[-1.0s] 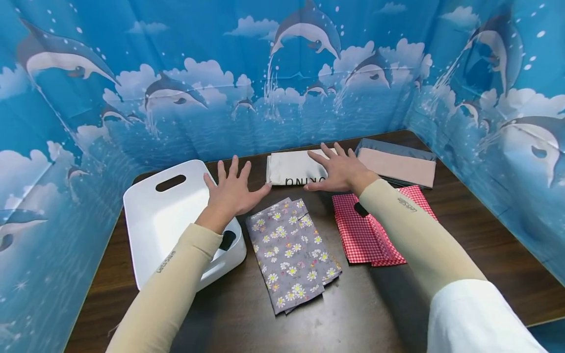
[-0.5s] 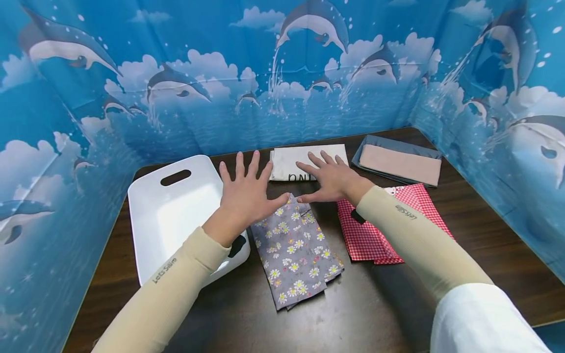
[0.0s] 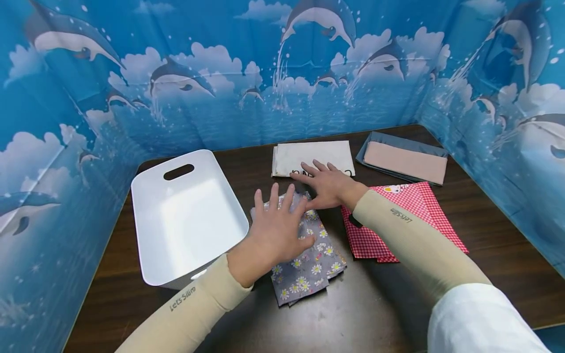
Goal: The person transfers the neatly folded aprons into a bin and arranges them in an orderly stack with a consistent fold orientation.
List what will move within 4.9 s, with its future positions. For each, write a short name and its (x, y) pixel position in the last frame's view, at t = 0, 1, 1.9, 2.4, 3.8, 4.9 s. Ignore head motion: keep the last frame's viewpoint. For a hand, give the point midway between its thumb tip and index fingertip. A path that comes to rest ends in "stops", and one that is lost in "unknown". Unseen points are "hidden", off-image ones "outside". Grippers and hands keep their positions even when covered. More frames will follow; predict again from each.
left hand: (303, 218) (294, 245) (291, 240) (290, 238) (275, 240) (282, 239)
right hand: (288, 191) (292, 204) (293, 201) (293, 202) (301, 223) (299, 224)

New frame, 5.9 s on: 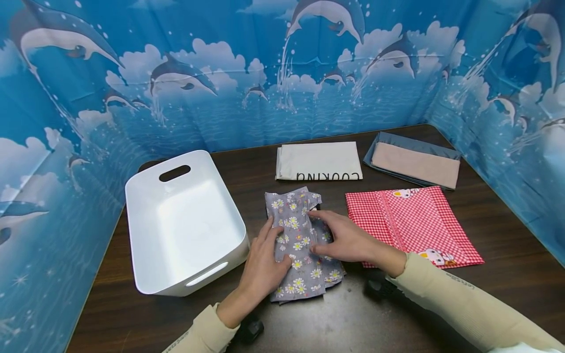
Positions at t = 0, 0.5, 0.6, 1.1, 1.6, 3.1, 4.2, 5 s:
right hand: (302, 229) (303, 233) (303, 233) (304, 234) (302, 231) (301, 243) stops

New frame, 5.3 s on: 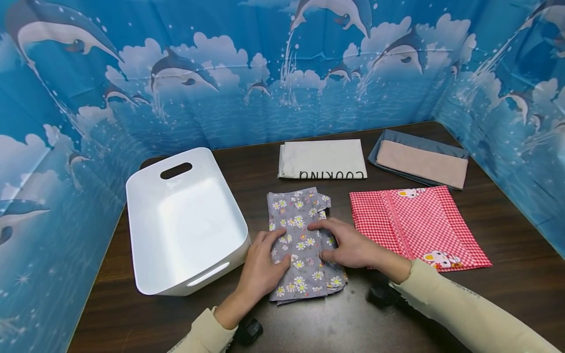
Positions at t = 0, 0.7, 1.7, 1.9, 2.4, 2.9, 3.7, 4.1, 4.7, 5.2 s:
purple floral apron: (303, 243) (303, 243) (303, 243) (303, 243) (303, 243) (302, 234) (291, 206) (275, 200) (218, 191) (192, 191)
left hand: (281, 243) (281, 244) (281, 243) (281, 243) (281, 243) (279, 231) (265, 202) (246, 195) (181, 186) (156, 189)

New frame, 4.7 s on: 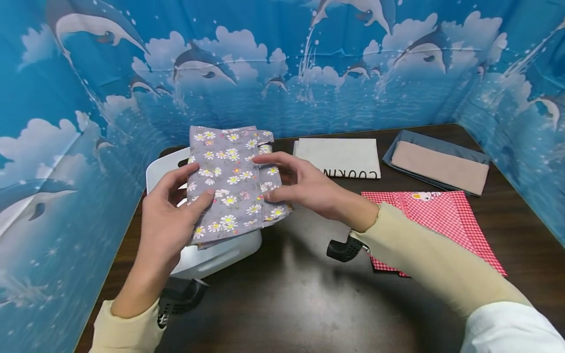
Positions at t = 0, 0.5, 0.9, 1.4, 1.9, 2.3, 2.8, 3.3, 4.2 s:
purple floral apron: (233, 183) (209, 183) (195, 183) (188, 187) (188, 195) stops
left hand: (198, 177) (176, 179) (164, 183) (156, 187) (152, 196) (153, 200) (157, 201) stops
right hand: (253, 178) (230, 179) (220, 177) (213, 181) (211, 189) stops

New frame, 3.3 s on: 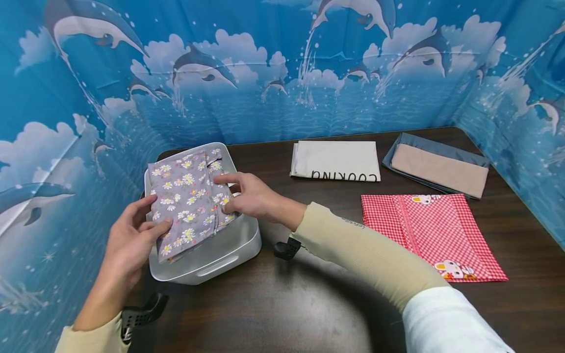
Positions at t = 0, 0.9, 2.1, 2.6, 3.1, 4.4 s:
purple floral apron: (190, 200) (190, 201) (190, 200) (190, 200) (190, 200) (212, 218)
left hand: (157, 207) (157, 207) (157, 206) (156, 205) (157, 205) (126, 200)
right hand: (211, 196) (212, 194) (213, 194) (213, 194) (213, 194) (218, 180)

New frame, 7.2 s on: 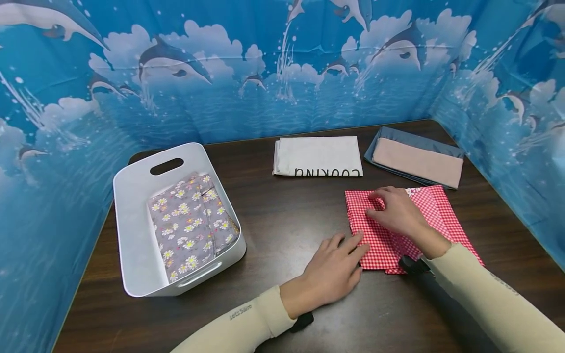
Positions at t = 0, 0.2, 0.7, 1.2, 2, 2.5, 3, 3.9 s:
red gingham apron: (410, 228) (409, 227) (395, 228) (385, 231) (371, 242) (356, 244) (348, 238) (333, 224)
left hand: (358, 258) (356, 263) (351, 278) (344, 243) (332, 255) (326, 243) (319, 250) (305, 233)
right hand: (362, 203) (362, 204) (347, 211) (373, 207) (361, 215) (344, 216) (352, 214) (346, 210)

